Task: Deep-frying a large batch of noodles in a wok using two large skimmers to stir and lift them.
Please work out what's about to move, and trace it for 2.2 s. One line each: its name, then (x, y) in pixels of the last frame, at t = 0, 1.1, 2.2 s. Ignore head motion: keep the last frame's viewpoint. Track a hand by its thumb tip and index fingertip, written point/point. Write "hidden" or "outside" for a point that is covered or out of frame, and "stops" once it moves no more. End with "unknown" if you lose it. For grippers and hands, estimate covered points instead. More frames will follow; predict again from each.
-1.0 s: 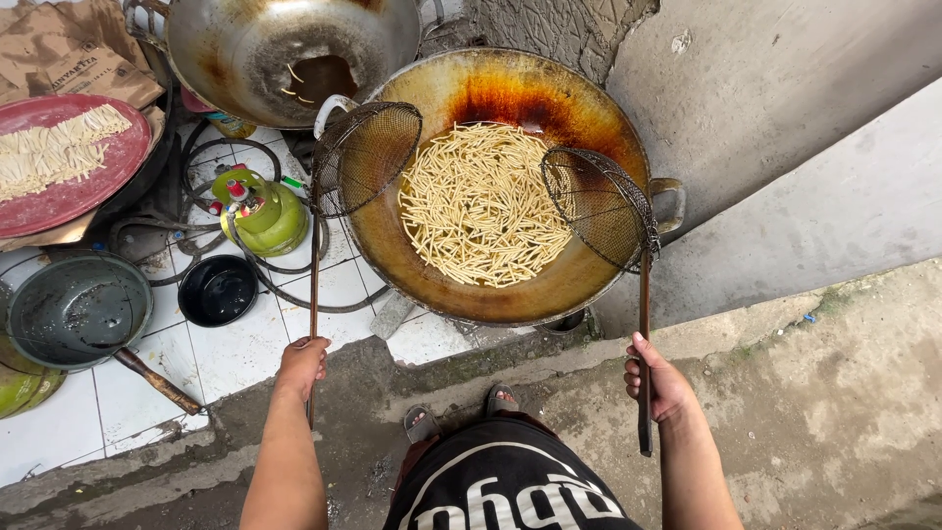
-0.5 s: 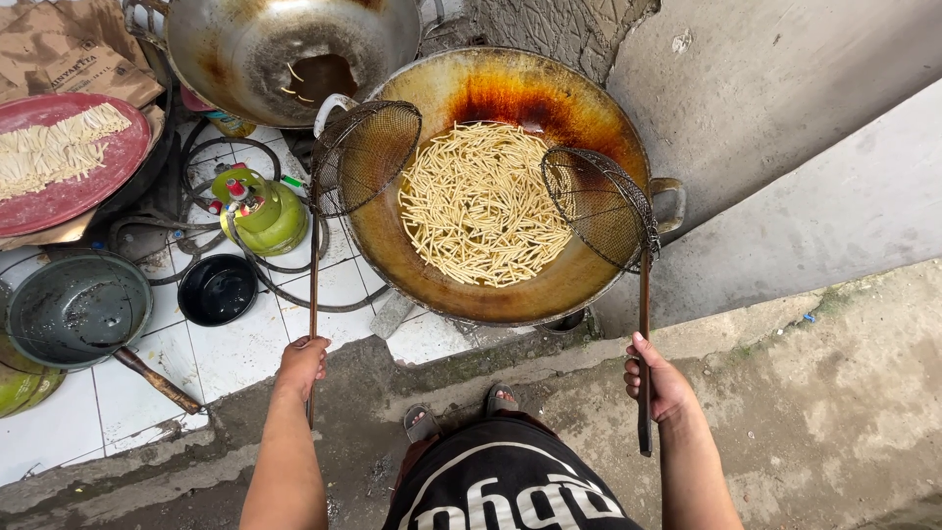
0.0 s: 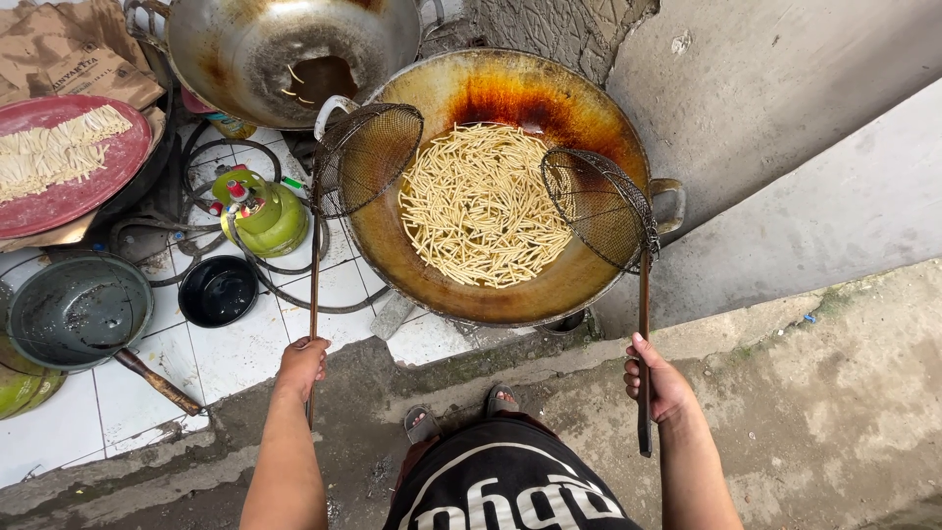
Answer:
right hand: (633, 333)/(627, 353) (628, 334)/(627, 351) (610, 331)/(611, 344)

